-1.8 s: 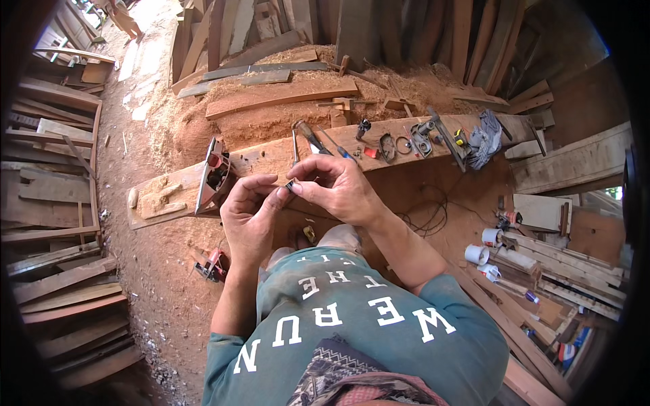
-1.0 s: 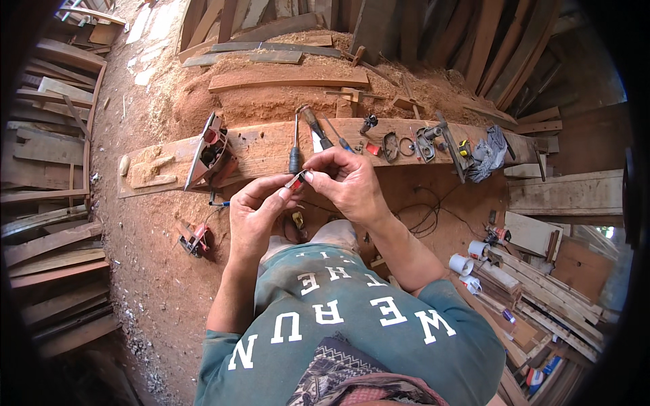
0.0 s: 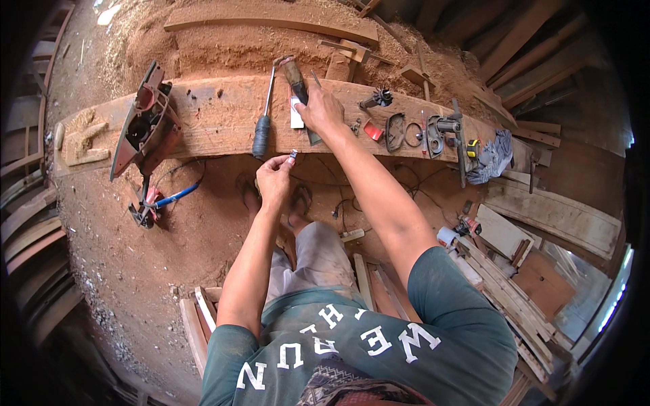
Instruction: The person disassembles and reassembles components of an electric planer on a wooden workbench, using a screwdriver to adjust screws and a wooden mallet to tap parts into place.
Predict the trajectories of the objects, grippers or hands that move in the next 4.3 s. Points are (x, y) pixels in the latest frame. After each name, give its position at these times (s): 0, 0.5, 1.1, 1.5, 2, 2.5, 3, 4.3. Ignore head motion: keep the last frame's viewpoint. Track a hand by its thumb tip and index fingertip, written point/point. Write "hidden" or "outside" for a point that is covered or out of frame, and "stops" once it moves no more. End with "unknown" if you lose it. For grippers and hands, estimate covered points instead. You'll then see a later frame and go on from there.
small thin metal shim: (292, 155) (310, 155) (312, 151) (311, 152) (312, 152) hidden hidden (248, 188)
wide chisel with wooden handle: (301, 94) (346, 80) (353, 128) (351, 135) (357, 142) (344, 151) (342, 155) (302, 124)
left hand: (291, 159)/(290, 159) (306, 158)/(289, 155) (308, 154)/(286, 151) (307, 155)/(286, 151) (308, 154)/(288, 152) (308, 154)/(288, 151) (306, 153)/(286, 150) (246, 195)/(245, 188)
right hand: (300, 107)/(310, 97) (338, 96)/(336, 89) (316, 147)/(312, 135) (313, 145)/(315, 142) (318, 144)/(325, 149) (311, 147)/(318, 150) (309, 152)/(318, 156) (305, 133)/(292, 122)

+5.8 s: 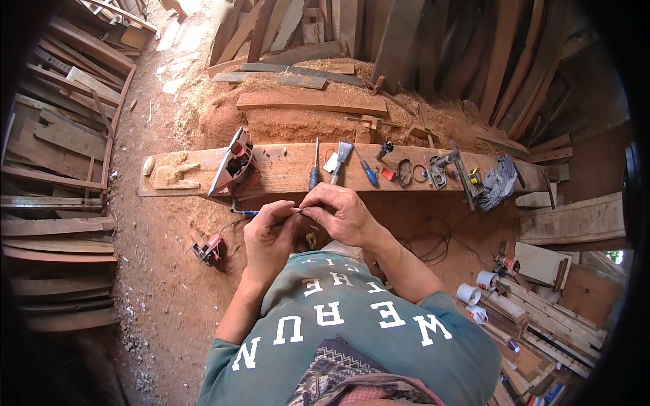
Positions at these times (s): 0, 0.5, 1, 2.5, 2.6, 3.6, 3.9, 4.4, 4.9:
small thin metal shim: (298, 209) (328, 223) (298, 205) (239, 180) (239, 180) (231, 171) (229, 174) (224, 180) (225, 182)
left hand: (297, 218)/(291, 205) (323, 230)/(321, 216) (295, 210)/(296, 205) (236, 182)/(236, 179) (236, 182)/(237, 179) (228, 178)/(231, 171) (227, 179)/(228, 167) (221, 181)/(221, 163) (220, 181)/(222, 161)
right hand: (307, 211)/(304, 203) (341, 232)/(338, 223) (307, 207)/(303, 202) (242, 179)/(242, 173) (242, 179)/(242, 173) (241, 175)/(240, 166) (236, 180)/(236, 171) (229, 176)/(230, 173) (236, 172)/(239, 169)

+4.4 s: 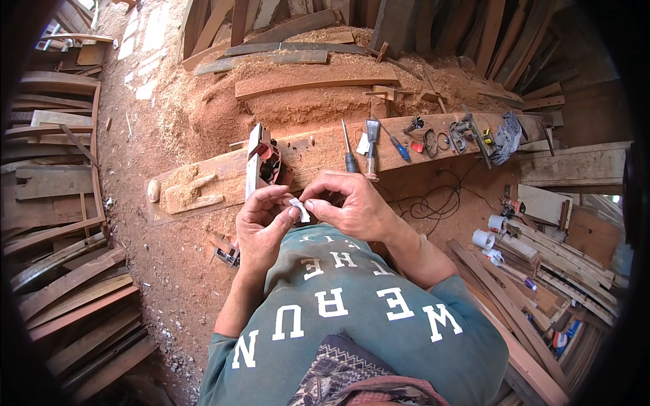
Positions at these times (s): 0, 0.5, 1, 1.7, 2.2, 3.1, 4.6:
small thin metal shim: (301, 209) (297, 209) (295, 206) (294, 206) (284, 198) (289, 188) (283, 193)
left hand: (294, 210)/(285, 187) (291, 210)/(283, 184) (292, 205)/(283, 180) (292, 205)/(282, 178) (280, 199)/(279, 183) (282, 194)/(282, 177) (287, 201)/(266, 172)
right hand: (310, 206)/(308, 200) (314, 197)/(314, 192) (305, 203)/(305, 198) (303, 202)/(303, 195) (321, 168)/(330, 164) (302, 188)/(296, 180) (290, 195)/(290, 173)

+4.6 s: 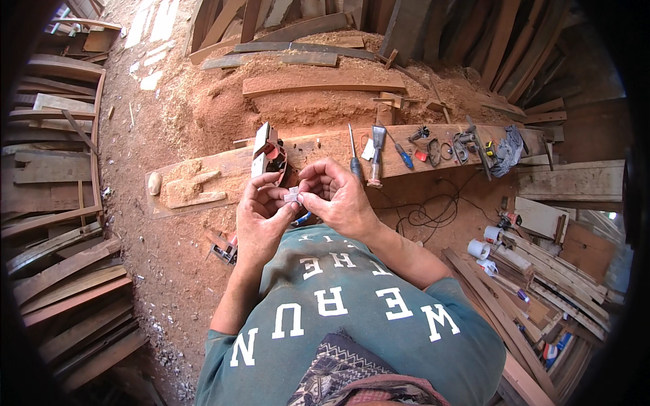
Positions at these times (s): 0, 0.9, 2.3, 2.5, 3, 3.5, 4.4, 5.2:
small thin metal shim: (292, 195) (293, 194) (253, 170) (254, 171) (251, 180) (247, 179) hidden hidden
orange electric planer body: (269, 156) (269, 156) (277, 179) (277, 181) (267, 176) (265, 173) (265, 177) (272, 189)
left hand: (296, 203)/(277, 173) (288, 201)/(273, 176) (248, 173)/(240, 168) (251, 171)/(244, 167) (248, 180)/(241, 177) (244, 180)/(237, 179) (245, 209)/(245, 208) (271, 239)/(272, 231)
right hand: (300, 197)/(301, 176) (306, 191)/(302, 183) (294, 180)/(302, 173) (295, 192)/(305, 186) (286, 184)/(300, 166) (286, 177)/(298, 160) (286, 184)/(291, 178) (286, 195)/(289, 190)

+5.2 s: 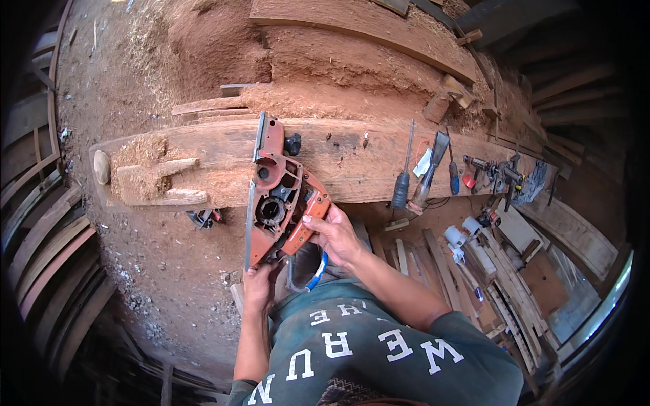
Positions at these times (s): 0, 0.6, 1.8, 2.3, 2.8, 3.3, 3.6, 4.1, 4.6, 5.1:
orange electric planer body: (281, 198) (259, 198) (249, 217) (281, 228) (293, 229) (299, 226) (311, 227) (310, 234) stops
small red and silver glue tube: hidden (496, 177) (496, 177) (496, 177) (497, 183) (512, 206) (366, 246) (294, 213) (289, 209) (285, 206)
left hand: (273, 262)/(272, 244) (271, 232)/(275, 230) (249, 251)/(257, 243) (282, 261)/(285, 258) (296, 260)/(297, 252) (306, 261)/(311, 254) (316, 264)/(318, 253) (312, 272)/(312, 258) (308, 274)/(310, 260) (309, 275)/(313, 264)
right hand: (305, 219)/(307, 201) (388, 193)/(391, 186) (527, 309)/(537, 303) (486, 186)/(490, 182) (488, 185)/(493, 184) (509, 209)/(516, 200) (380, 223)/(375, 212) (322, 218)/(306, 205) (312, 221)/(295, 209) (319, 214)/(297, 201)

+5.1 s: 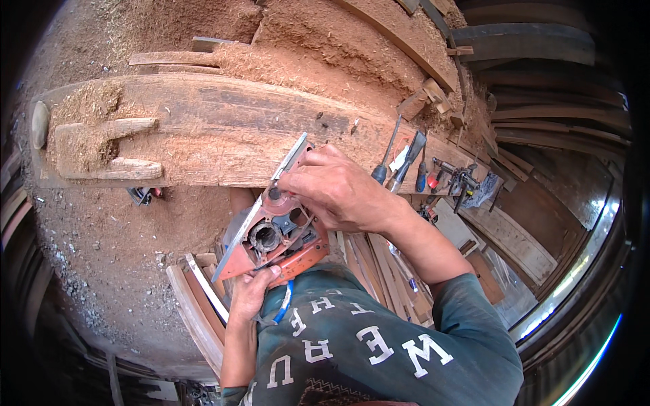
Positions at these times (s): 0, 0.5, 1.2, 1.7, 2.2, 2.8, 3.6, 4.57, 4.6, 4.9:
small red and silver glue tube: (293, 202) (286, 187) (291, 178) (295, 172) hidden hidden hidden (300, 168) stops

